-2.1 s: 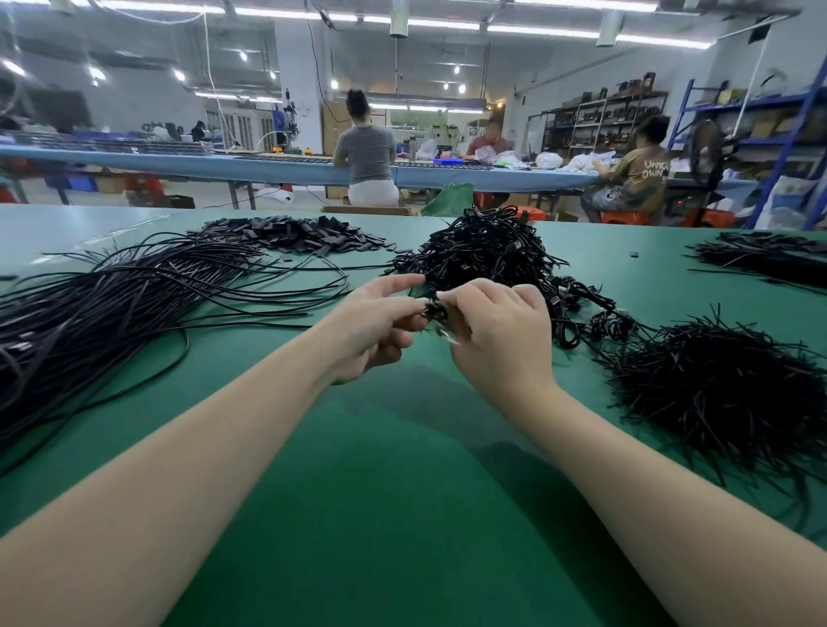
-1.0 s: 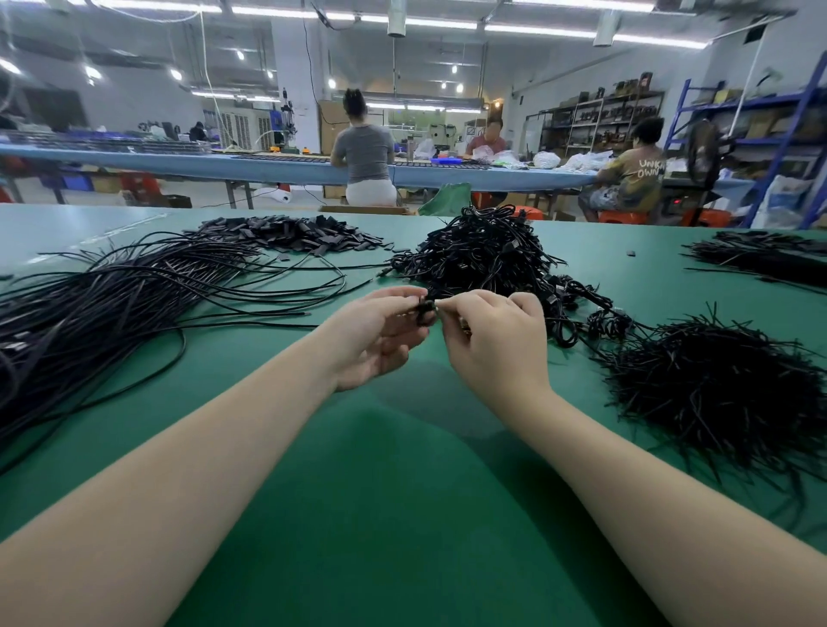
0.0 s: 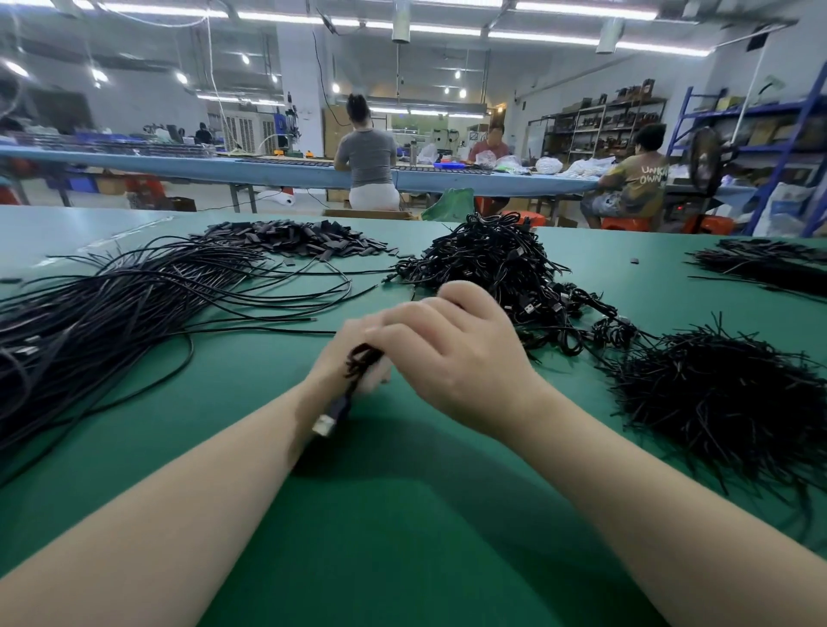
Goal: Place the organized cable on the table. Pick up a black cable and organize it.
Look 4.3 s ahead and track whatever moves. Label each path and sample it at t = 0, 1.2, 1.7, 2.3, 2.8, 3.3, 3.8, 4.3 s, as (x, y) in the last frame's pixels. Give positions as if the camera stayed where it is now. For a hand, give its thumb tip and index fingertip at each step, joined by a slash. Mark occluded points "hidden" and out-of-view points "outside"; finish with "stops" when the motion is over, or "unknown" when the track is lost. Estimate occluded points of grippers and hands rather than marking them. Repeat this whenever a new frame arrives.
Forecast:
black USB cable: (359, 365) (497, 338) (497, 338) (497, 338) hidden hidden hidden hidden
black USB cable: hidden hidden hidden (499, 366) (445, 384) (457, 408) (433, 423) (418, 390)
right hand: (402, 310)/(386, 322) (432, 360)/(426, 356) (430, 346)/(448, 306) (559, 310)/(537, 309) (462, 309)/(540, 242) (447, 299)/(446, 300) (402, 325)/(387, 342) (415, 316)/(393, 320)

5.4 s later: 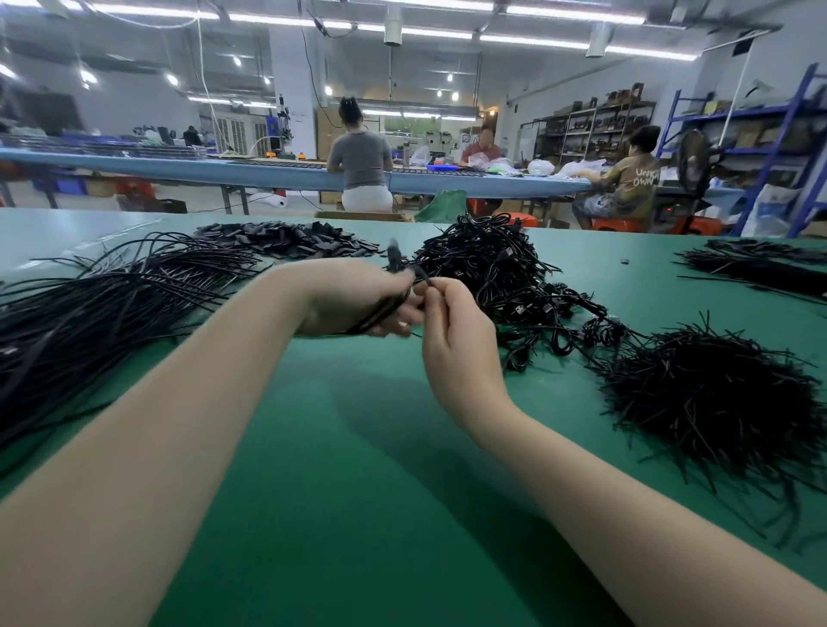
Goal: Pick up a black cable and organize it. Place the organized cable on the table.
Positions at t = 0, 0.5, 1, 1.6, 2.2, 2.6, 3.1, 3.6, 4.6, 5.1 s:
black USB cable: (388, 305) (387, 273) (404, 310) (422, 310) (431, 317) (431, 329) (448, 321) (442, 325) (390, 310) (427, 316)
black twist tie: hidden hidden hidden hidden hidden hidden hidden hidden (679, 312) (433, 305)
left hand: (419, 274)/(431, 312) (401, 217)/(428, 238) (426, 268)/(429, 292) (431, 279)/(441, 298) (443, 289)/(458, 305) (441, 294)/(457, 314) (412, 299)/(397, 299) (430, 331)/(413, 332) (393, 314)/(392, 329) (444, 324)/(424, 342)
right hand: (430, 290)/(415, 298) (393, 318)/(373, 317) (419, 311)/(410, 320) (401, 317)/(411, 340) (410, 326)/(419, 319) (412, 332)/(426, 338) (458, 346)/(456, 361) (460, 309)/(469, 319) (632, 301)/(656, 287) (425, 284)/(436, 288)

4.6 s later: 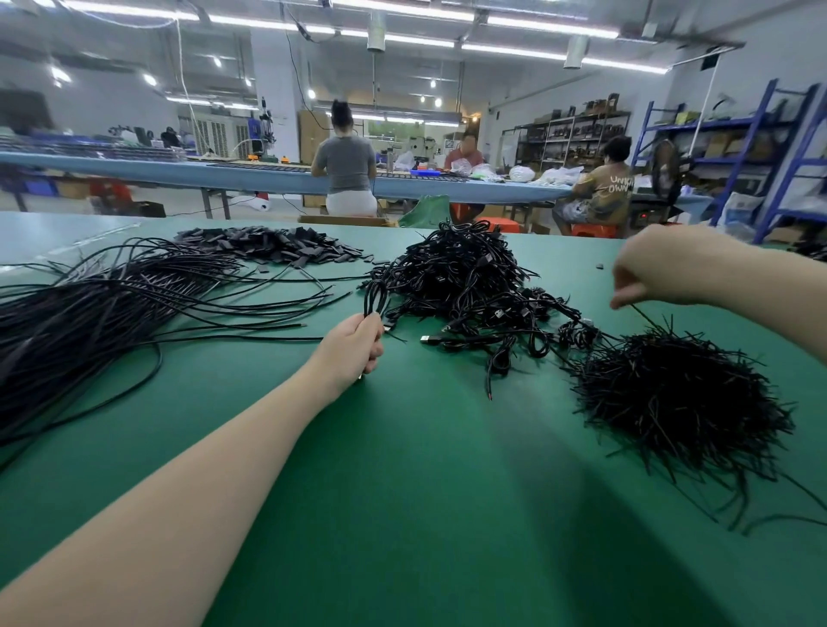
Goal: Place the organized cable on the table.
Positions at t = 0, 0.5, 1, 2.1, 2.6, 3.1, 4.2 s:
black USB cable: (373, 317) (410, 322) (431, 345) (397, 316) (395, 322) (405, 312) (405, 303)
black twist tie: (645, 317) (414, 312) (423, 325) (404, 322) (404, 320) (403, 320) (405, 307)
left hand: (376, 320)/(375, 335) (426, 330)/(406, 347) (431, 338)/(412, 342) (397, 317)/(401, 331) (392, 308)/(412, 317) (396, 312)/(413, 326) (398, 302)/(404, 292)
right hand: (601, 306)/(624, 294) (406, 292)/(417, 296) (409, 307)/(405, 301) (407, 322)/(409, 323) (410, 324)/(415, 332) (401, 322)/(400, 332) (408, 313)/(406, 323)

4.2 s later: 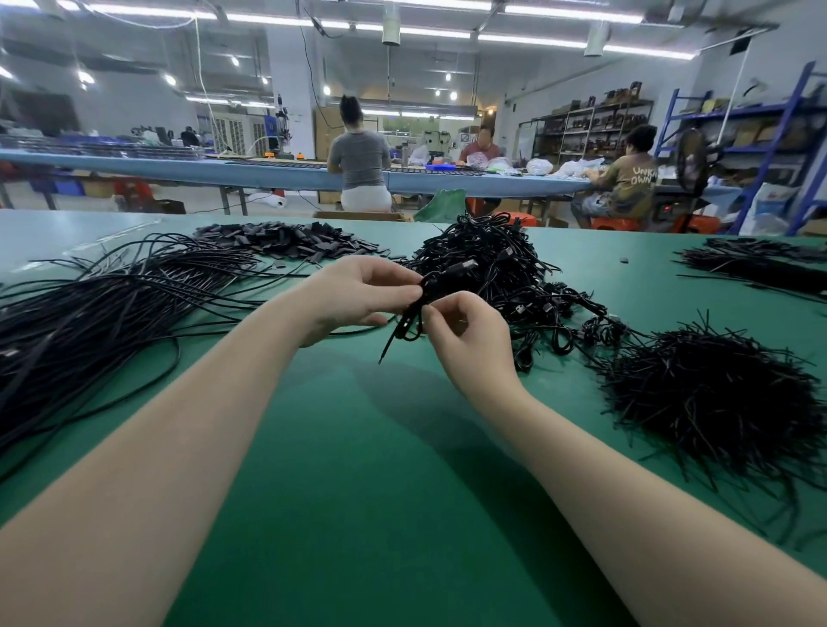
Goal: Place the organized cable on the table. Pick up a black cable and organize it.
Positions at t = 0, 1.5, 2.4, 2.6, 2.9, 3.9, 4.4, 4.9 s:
black USB cable: (424, 297) (433, 310) (433, 304) (428, 311) (406, 315) (490, 336) (490, 336) hidden
black twist tie: (424, 301) (440, 301) (441, 299) (434, 302) (422, 310) hidden hidden hidden
left hand: (416, 296)/(422, 285) (416, 326)/(445, 299) (426, 324)/(447, 294) (434, 300)/(431, 306) (427, 308)/(426, 321) (341, 330)/(348, 315) unknown
right hand: (426, 307)/(425, 317) (454, 301)/(444, 301) (455, 299)/(444, 295) (446, 298)/(436, 300) (439, 303)/(431, 309) (434, 356)/(441, 338) (436, 358)/(439, 355) (433, 345)/(447, 312)

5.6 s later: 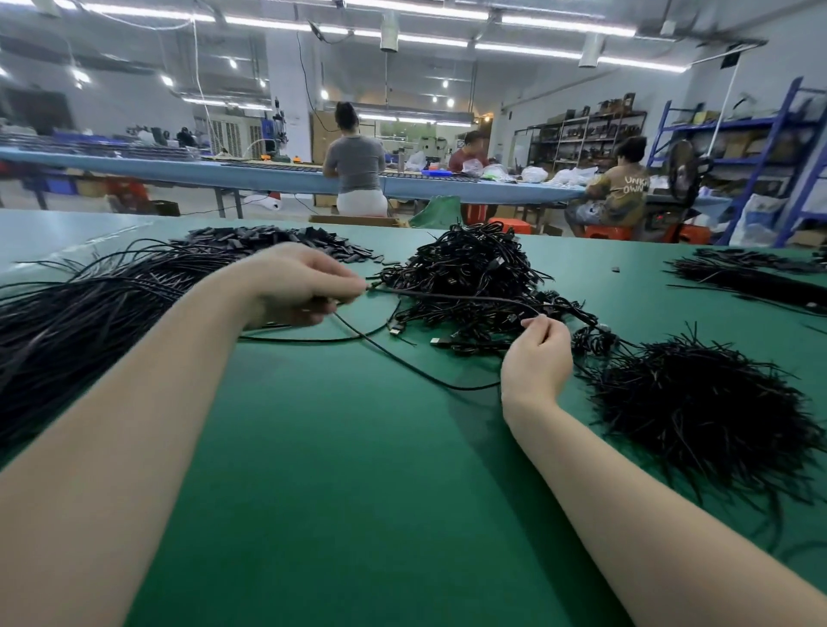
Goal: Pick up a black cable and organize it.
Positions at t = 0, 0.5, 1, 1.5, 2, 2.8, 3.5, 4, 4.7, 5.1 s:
black USB cable: (494, 385) (430, 381) (401, 367) (382, 303) (337, 290) (378, 250) (390, 309) (403, 367) (414, 397) (440, 382)
left hand: (369, 289)/(366, 293) (428, 230)/(421, 242) (403, 196)/(438, 251) (418, 268)/(410, 322) (396, 265)/(402, 331) (381, 190)/(421, 216) (422, 274)/(421, 315) (407, 248)/(415, 299) (317, 125)/(356, 151) (364, 145)/(346, 170)
right hand: (547, 320)/(524, 321) (431, 278)/(424, 276) (393, 291)/(377, 307) (422, 271)/(414, 307) (426, 270)/(442, 311) (398, 282)/(383, 304) (415, 287)/(421, 330) (451, 285)/(437, 270) (401, 310)/(399, 285) (422, 284)/(424, 332)

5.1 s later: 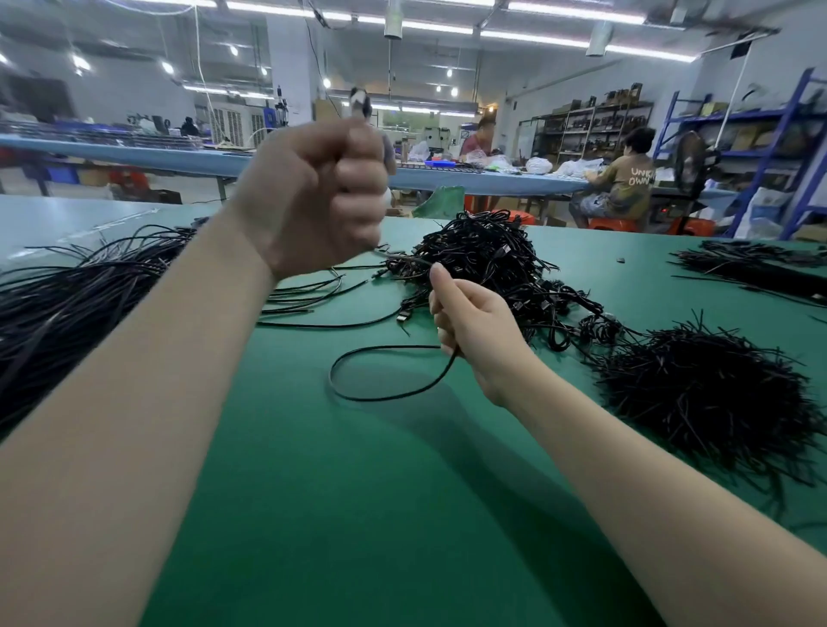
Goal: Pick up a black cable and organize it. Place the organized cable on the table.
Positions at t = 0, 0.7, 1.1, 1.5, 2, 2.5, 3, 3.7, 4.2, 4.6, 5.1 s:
black USB cable: (450, 362) (378, 213) (372, 305) (345, 229) (370, 234) (416, 314) (429, 312) (431, 320) (451, 310) (453, 319) (402, 298)
left hand: (378, 125)/(362, 149) (365, 90)/(419, 107) (418, 264)/(413, 319) unknown
right hand: (432, 267)/(434, 314) (387, 305)/(359, 340) (418, 262)/(408, 294) (412, 303)/(429, 344) (394, 307)/(375, 327) (431, 316)/(424, 318) (441, 297)/(422, 321) (420, 329)/(432, 342) (458, 333)/(463, 343) (457, 312)/(463, 322) (556, 348)/(567, 336)

